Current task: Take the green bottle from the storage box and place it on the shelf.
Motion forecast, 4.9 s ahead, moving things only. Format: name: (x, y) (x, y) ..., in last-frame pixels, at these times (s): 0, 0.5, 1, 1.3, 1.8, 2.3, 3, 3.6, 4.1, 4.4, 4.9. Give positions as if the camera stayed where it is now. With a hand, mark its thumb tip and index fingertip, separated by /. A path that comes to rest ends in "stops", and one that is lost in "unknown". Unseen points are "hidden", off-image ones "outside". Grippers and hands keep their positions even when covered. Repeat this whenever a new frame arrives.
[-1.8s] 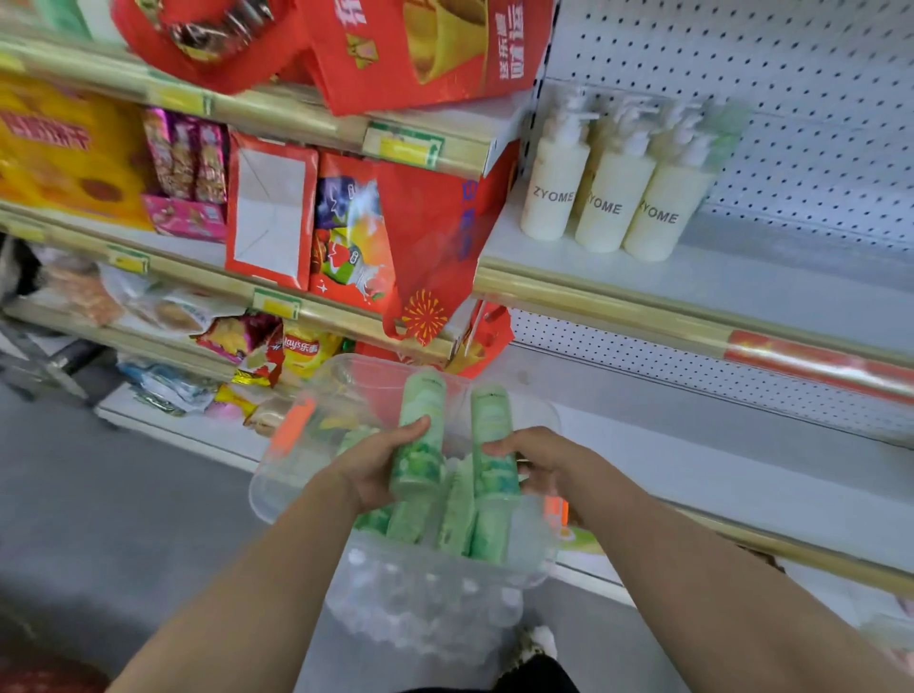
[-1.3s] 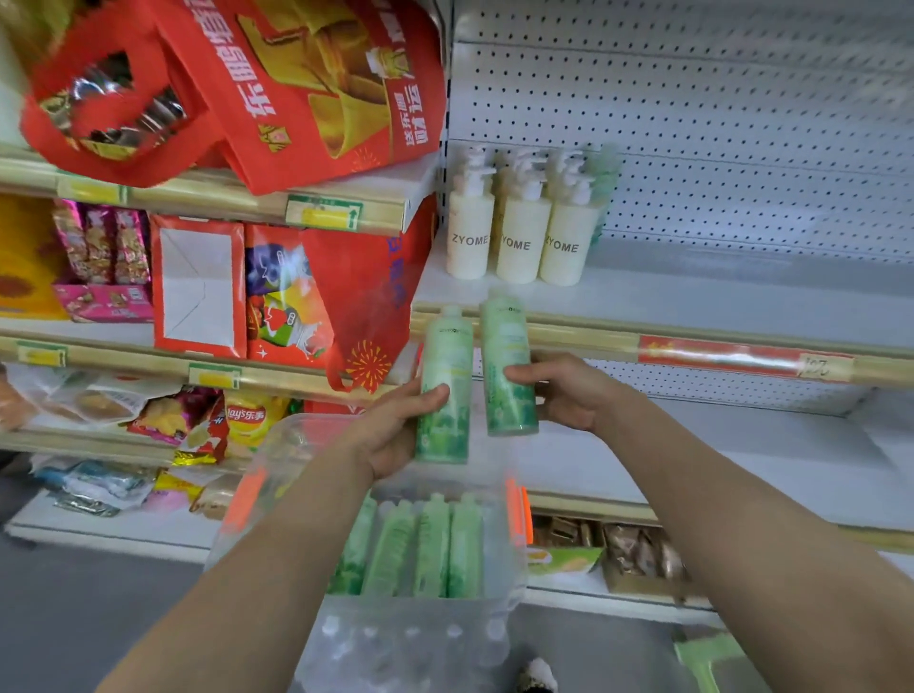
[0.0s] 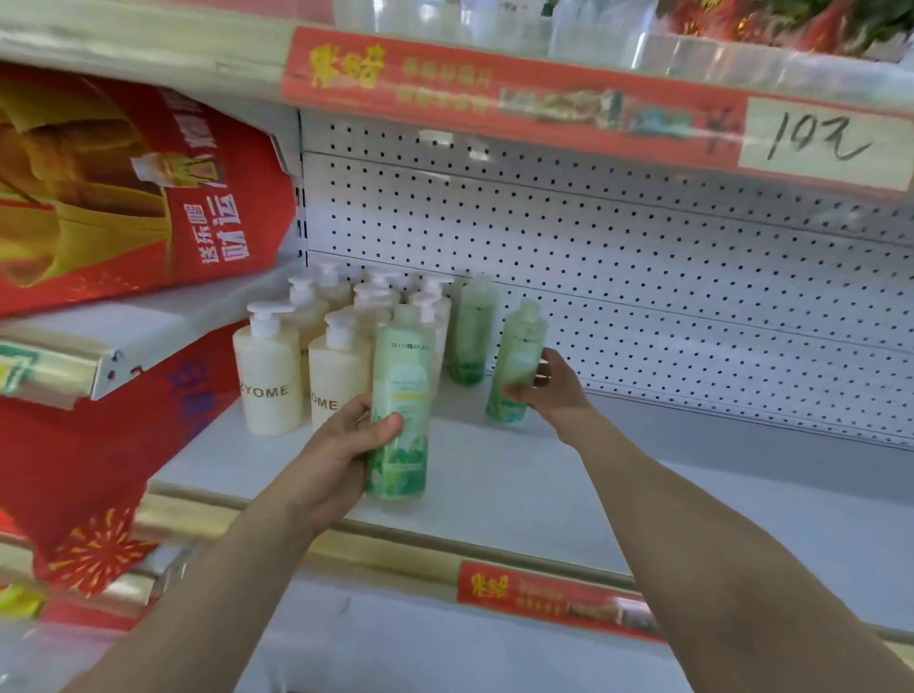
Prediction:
green bottle: (516, 363) (521, 341) (517, 336) stops
green bottle: (401, 404) (439, 404) (462, 401) (501, 376) (529, 342) (483, 356) (470, 343) stops
left hand: (406, 427)/(410, 402) (456, 422)/(443, 398) (467, 416)/(465, 396) (506, 384)/(511, 380) (527, 342)/(515, 326) (434, 350)/(426, 324) (436, 351)/(427, 326) (402, 313)/(386, 275) (28, 474)/(33, 439) outside outside
right hand: (504, 392)/(525, 358) (508, 366)/(526, 338) (507, 356)/(523, 351) (531, 308)/(506, 325) (541, 302)/(531, 295) (481, 335)/(498, 312) (466, 330)/(487, 304) (439, 304)/(490, 265) (116, 475)/(236, 410) (43, 687)/(142, 615) outside

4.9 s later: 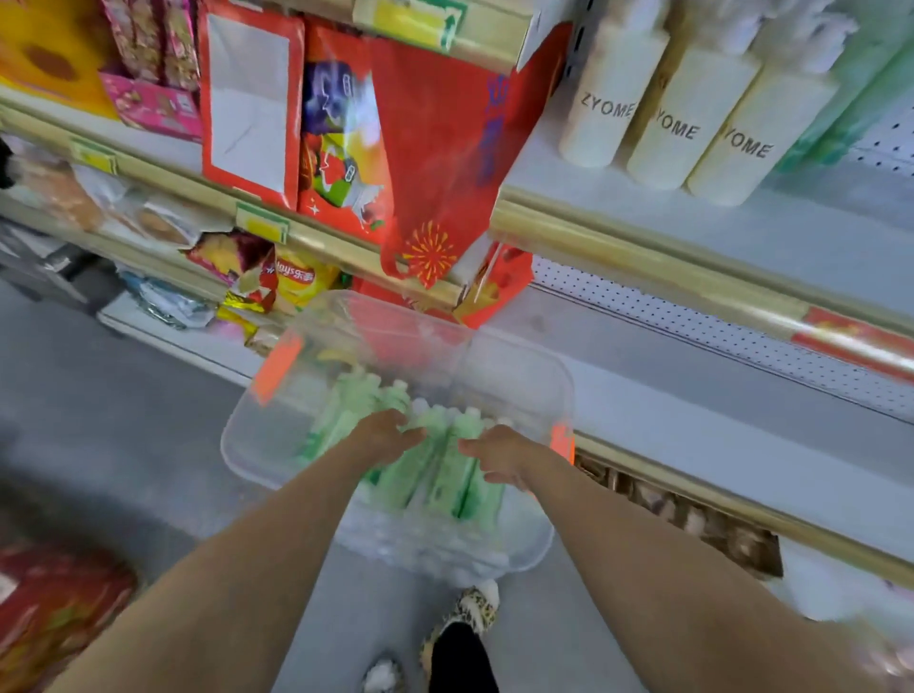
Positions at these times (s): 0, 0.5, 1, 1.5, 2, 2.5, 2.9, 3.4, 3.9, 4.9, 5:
green bottle: (454, 464) (446, 452) (446, 429) (509, 404) (884, 262) outside outside (892, 111) (885, 107) stops
green bottle: (410, 460) (411, 447) (404, 428) (430, 400) (702, 319) (909, 165) outside outside outside outside outside
left hand: (426, 429)/(400, 420) (423, 432)/(416, 448) (438, 400)/(434, 429) (462, 381)/(467, 378) (732, 304)/(694, 295) outside/(846, 155) outside/(871, 142) outside/(891, 142) outside outside outside
right hand: (455, 442)/(475, 450) (438, 443)/(437, 446) (431, 403)/(429, 414) (496, 392)/(483, 396) (879, 260)/(825, 228) outside (902, 138)/outside (890, 126)/outside (908, 112)/outside outside outside

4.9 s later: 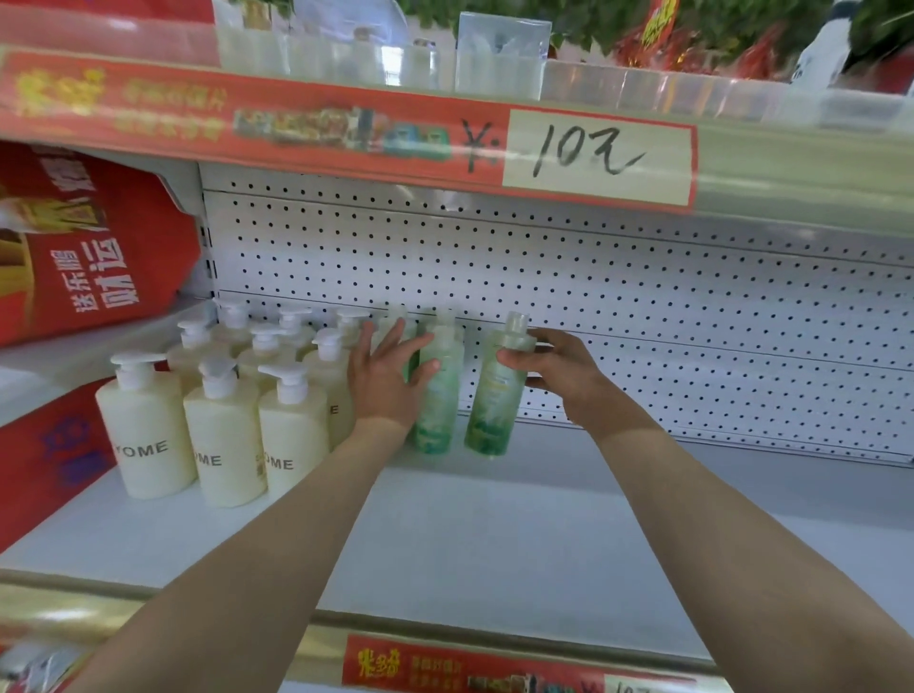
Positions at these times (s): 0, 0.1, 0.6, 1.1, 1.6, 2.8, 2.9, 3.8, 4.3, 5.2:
left hand: (435, 358)/(427, 334) (434, 362)/(427, 335) (436, 372)/(424, 342) (439, 376)/(421, 343) (402, 361)/(390, 296) outside outside outside outside outside
right hand: (499, 358)/(512, 339) (498, 363)/(513, 342) (488, 365)/(503, 338) (486, 361)/(504, 335) (481, 338)/(517, 288) outside outside outside outside outside/(135, 680)

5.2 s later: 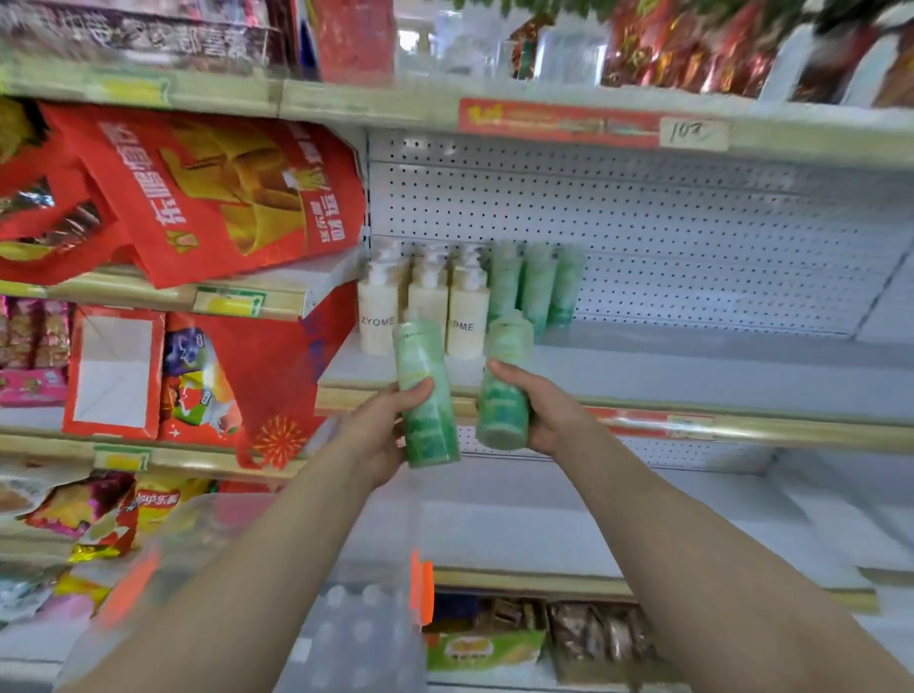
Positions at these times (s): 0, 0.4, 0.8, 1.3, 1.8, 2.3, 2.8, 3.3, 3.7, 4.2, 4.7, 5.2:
green bottle: (506, 381) (607, 296) (586, 302) (572, 291) stops
green bottle: (426, 390) (527, 321) (545, 305) (551, 300) (558, 295) (552, 288) (511, 301) (506, 299) (507, 291) stops
left hand: (435, 387)/(435, 384) (536, 322)/(528, 318) (553, 307)/(545, 304) (561, 303)/(546, 300) (568, 296)/(555, 292) (559, 283)/(549, 276) (489, 280)/(465, 266) (484, 293)/(462, 285) (468, 286)/(449, 267) (340, 284)/(301, 276) (247, 465)/(206, 474) (233, 601)/(202, 625)
right hand: (484, 369)/(482, 377) (590, 307)/(600, 293) (577, 314)/(590, 295) (565, 307)/(576, 291) (577, 269)/(590, 270) (554, 257)/(549, 250) (505, 289)/(514, 265) (502, 288)/(516, 262) (504, 268)/(527, 240) (391, 284)/(409, 257) (312, 464)/(327, 451) (278, 602)/(297, 612)

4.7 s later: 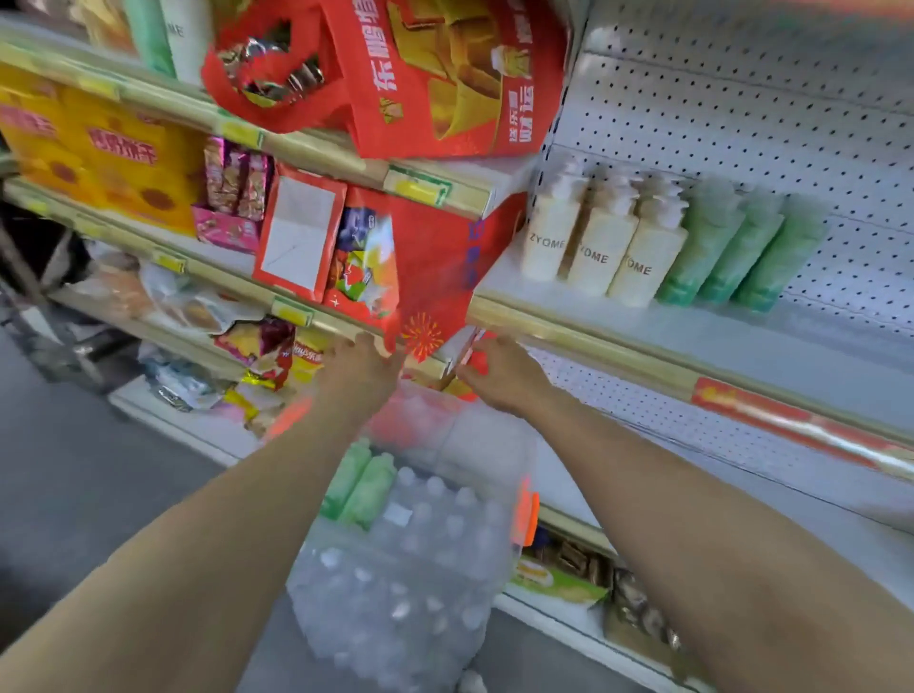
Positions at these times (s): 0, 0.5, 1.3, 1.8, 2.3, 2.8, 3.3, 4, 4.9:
green bottle: (368, 493) (368, 493) (405, 476) (485, 428) (703, 294) (780, 266) (747, 265) (765, 265) (743, 271)
green bottle: (344, 479) (344, 479) (364, 477) (428, 412) (593, 313) (678, 269) (709, 269) (763, 268) (856, 254)
left hand: (402, 351)/(364, 348) (356, 460)/(329, 469) (385, 469)/(371, 488) (448, 405)/(434, 408) (618, 312)/(594, 306) (704, 268)/(674, 264) (739, 270)/(709, 261) (807, 269)/(765, 260) (838, 210)/(793, 191)
right hand: (460, 369)/(471, 360) (391, 475)/(403, 489) (391, 465)/(396, 476) (465, 399)/(462, 418) (700, 258)/(674, 276) (770, 260)/(788, 251) (739, 265)/(754, 253) (749, 272)/(759, 269) (893, 214)/(885, 210)

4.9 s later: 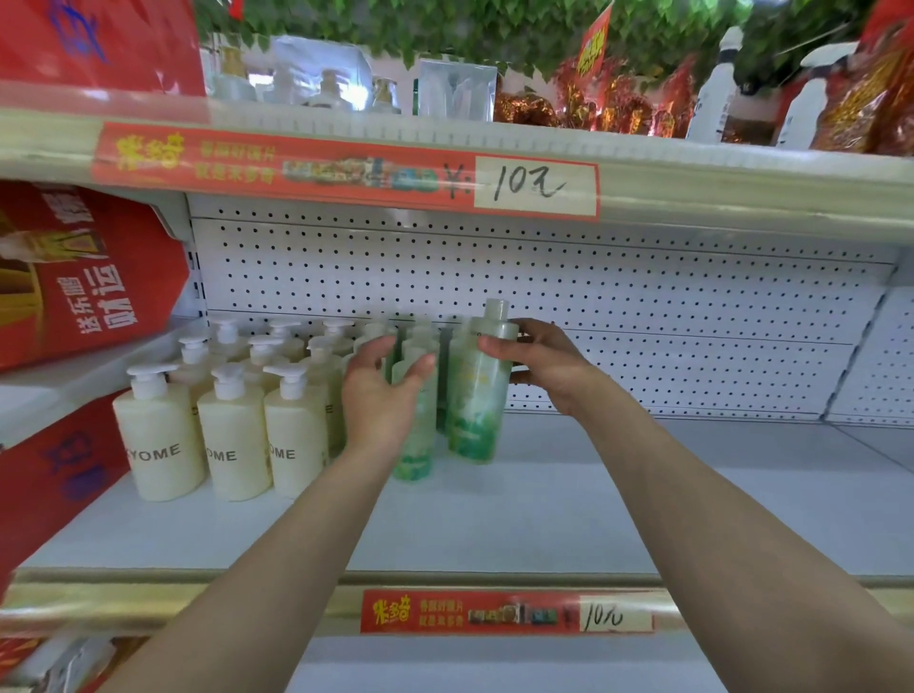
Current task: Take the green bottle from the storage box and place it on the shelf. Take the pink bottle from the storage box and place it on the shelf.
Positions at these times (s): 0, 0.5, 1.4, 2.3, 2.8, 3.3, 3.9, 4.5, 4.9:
green bottle: (481, 383) (468, 409) (467, 410) (467, 410) (467, 410) hidden hidden hidden hidden
left hand: (430, 352)/(395, 336) (424, 383)/(403, 360) (432, 391)/(399, 355) outside/(670, 673) outside outside outside outside outside
right hand: (479, 345)/(486, 335) (457, 400)/(472, 369) (477, 388)/(500, 351) outside outside outside outside outside outside

